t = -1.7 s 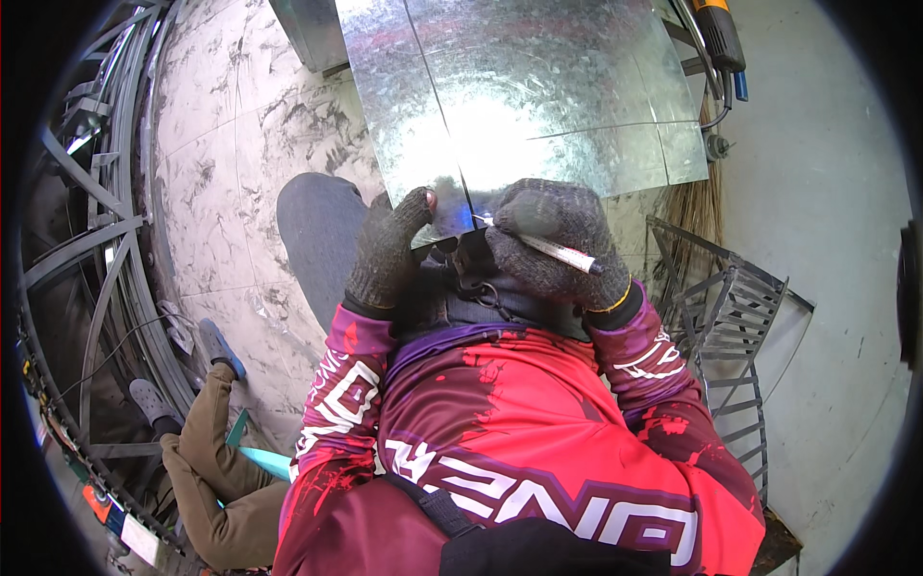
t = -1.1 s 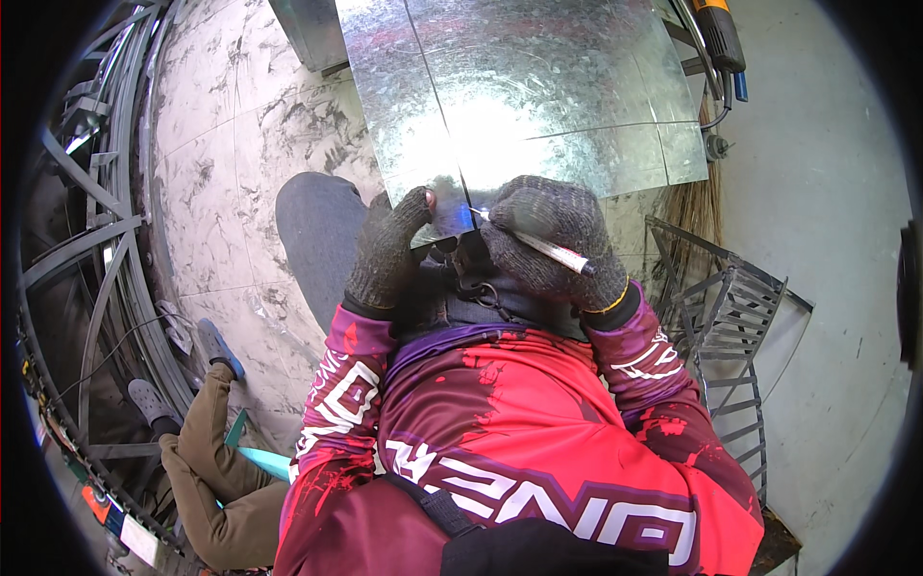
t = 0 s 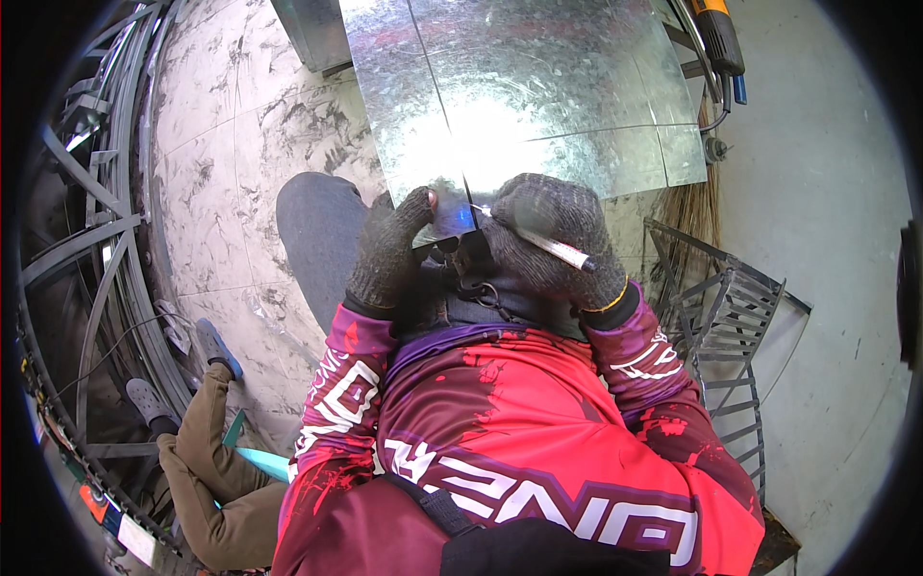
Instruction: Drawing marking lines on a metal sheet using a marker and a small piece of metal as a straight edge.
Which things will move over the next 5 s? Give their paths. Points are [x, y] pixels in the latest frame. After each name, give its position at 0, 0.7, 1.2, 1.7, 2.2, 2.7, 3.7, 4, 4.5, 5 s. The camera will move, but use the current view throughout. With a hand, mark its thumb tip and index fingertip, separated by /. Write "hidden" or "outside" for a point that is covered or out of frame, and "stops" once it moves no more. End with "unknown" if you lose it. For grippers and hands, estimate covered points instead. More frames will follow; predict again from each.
galvanized metal sheet: [513, 79] [493, 42] [472, 56] [461, 68] stops
white marker pen: [538, 240] [686, 189] [670, 170] [665, 184] [663, 184] [662, 187] [661, 192] stops
left hand: [458, 261]/[434, 182] [366, 201]/[367, 175] [309, 201]/[327, 186] [310, 161]/[318, 148] [304, 160]/[307, 149] [302, 153]/[317, 149] [301, 159]/[311, 149] [300, 153]/[311, 144] [302, 159]/[310, 151] [303, 152]/[313, 143]
right hand: [491, 233]/[504, 225] [653, 169]/[669, 151] [623, 160]/[634, 156] [621, 162]/[626, 157] [618, 161]/[625, 160] [620, 165]/[626, 164] [620, 168]/[627, 167] stops

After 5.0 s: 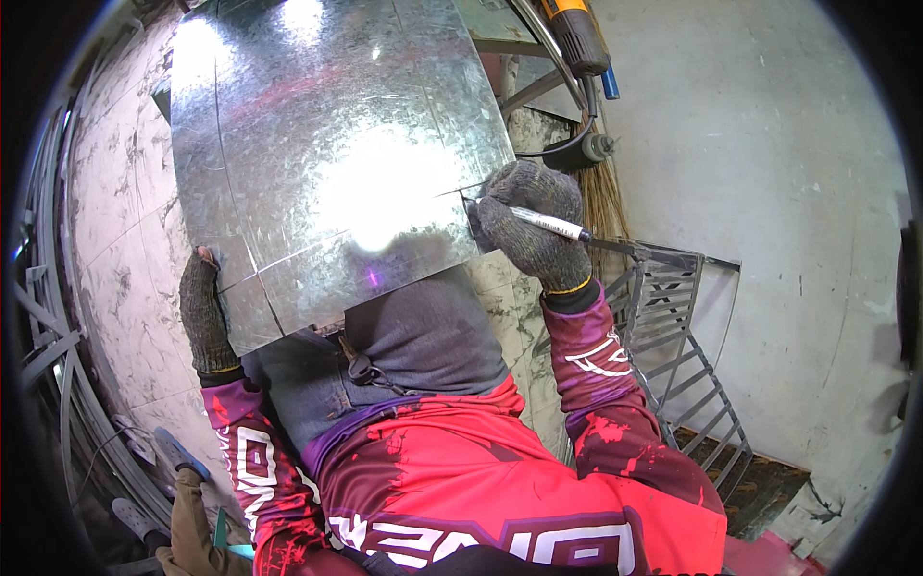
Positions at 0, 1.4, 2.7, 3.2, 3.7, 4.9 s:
white marker pen: [531, 217] [537, 231] [534, 236] [535, 241] [534, 245] [538, 255]
right hand: [482, 210]/[491, 205] [484, 226]/[490, 213] [484, 232]/[491, 219] [486, 235]/[491, 221] [480, 240]/[492, 228] [486, 247]/[495, 235]

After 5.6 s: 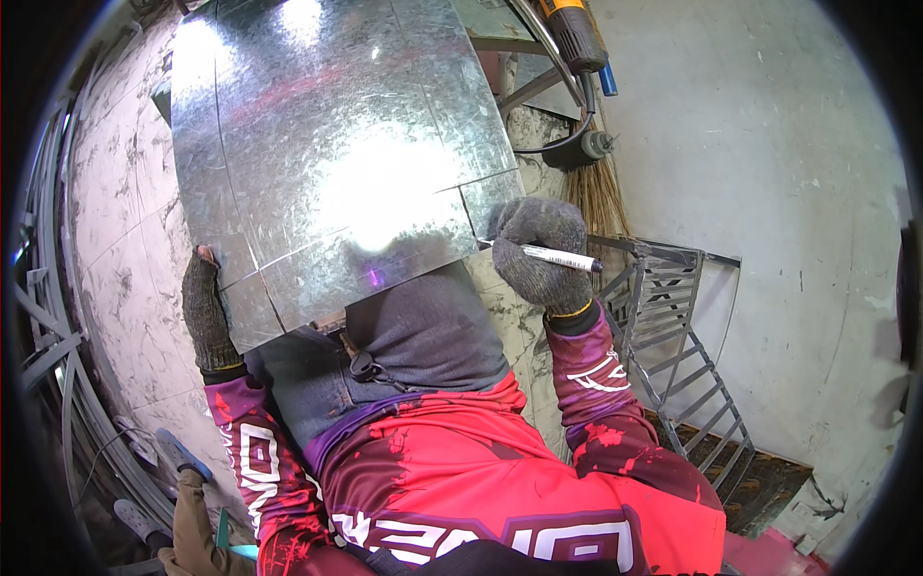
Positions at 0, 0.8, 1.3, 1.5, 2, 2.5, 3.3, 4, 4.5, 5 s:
white marker pen: [544, 253] [540, 251] [543, 259] [543, 257] [542, 258] [541, 253] [527, 209] [563, 236] [495, 290] [464, 289]
left hand: [200, 258]/[206, 245] [201, 258]/[207, 245] [200, 258]/[206, 244] [202, 252]/[218, 243] [198, 252]/[213, 246] [201, 255]/[211, 242] [204, 260]/[213, 248] [153, 297]/[152, 275] [357, 318]/[348, 254] [399, 337]/[393, 278]
right hand: [488, 247]/[501, 236] [491, 246]/[505, 239] [493, 249]/[504, 241] [492, 249]/[503, 241] [491, 249]/[502, 245] [489, 247]/[501, 237] [480, 199]/[489, 192] [512, 223]/[532, 207] [456, 299]/[467, 276] [425, 315]/[431, 296]

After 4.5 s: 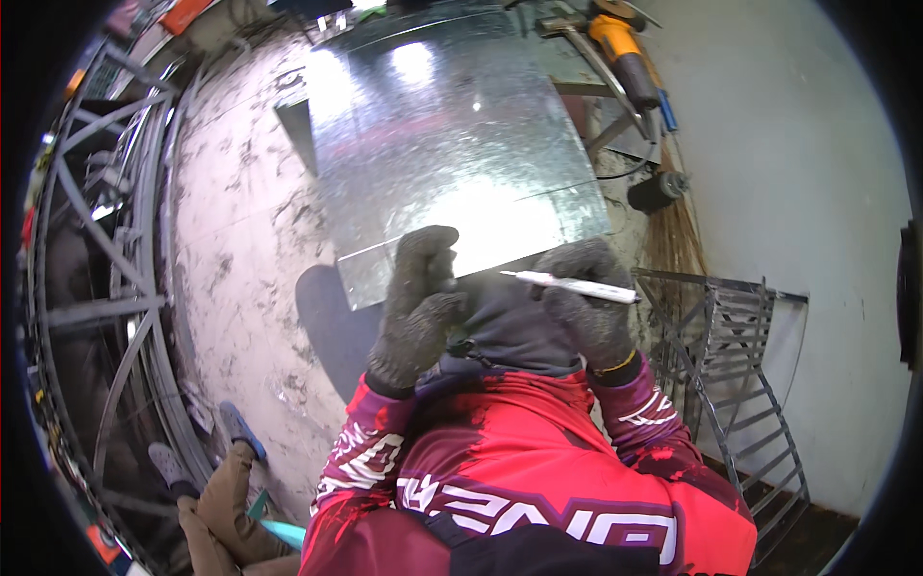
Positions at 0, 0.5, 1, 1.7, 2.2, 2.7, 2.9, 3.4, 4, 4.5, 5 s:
galvanized metal sheet: [444, 151] [444, 151] [444, 151] [437, 130] [424, 127] [503, 118] [529, 98] [685, 20] outside outside outside
white marker pen: [574, 285] [549, 286] [523, 296] [573, 55] [548, 66] hidden hidden hidden hidden hidden hidden
yellow and black angle grinder: [622, 52] [622, 52] [622, 52] [622, 52] [622, 52] [622, 52] [622, 52] [622, 52] [622, 52] [622, 52] [612, 108]
left hand: [459, 294]/[458, 244] [490, 323]/[492, 270] [514, 335]/[497, 279] [361, 212]/[368, 210] [358, 247]/[369, 265] [347, 256]/[357, 266] [385, 282]/[407, 256] [581, 84]/[572, 119] [313, 71]/[321, 102] [318, 62]/[337, 88] [202, 62]/[197, 75]
right hand: [542, 288]/[552, 272] [515, 303]/[522, 289] [494, 320]/[490, 311] [568, 72]/[581, 73] [550, 158]/[566, 174] [644, 280]/[646, 314] [708, 218]/[718, 247] [819, 174]/[821, 181] outside outside [619, 98]/[638, 110]

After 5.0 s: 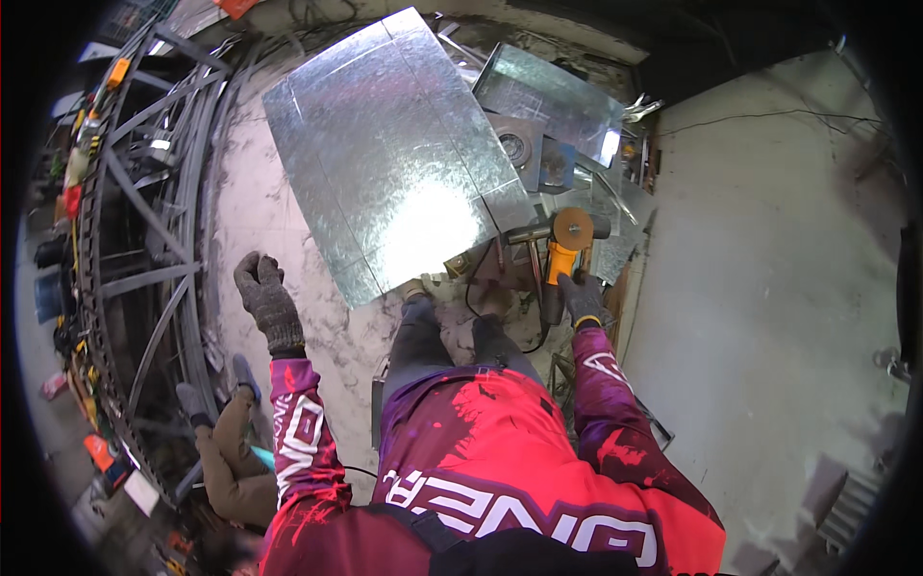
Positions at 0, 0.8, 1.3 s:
yellow and black angle grinder: [562, 266] [635, 268] [645, 284]
left hand: [267, 259]/[263, 256] [597, 333]/[579, 300] [621, 348]/[615, 284]
right hand: [561, 275]/[582, 275] [632, 272]/[620, 255] [673, 286]/[659, 249]

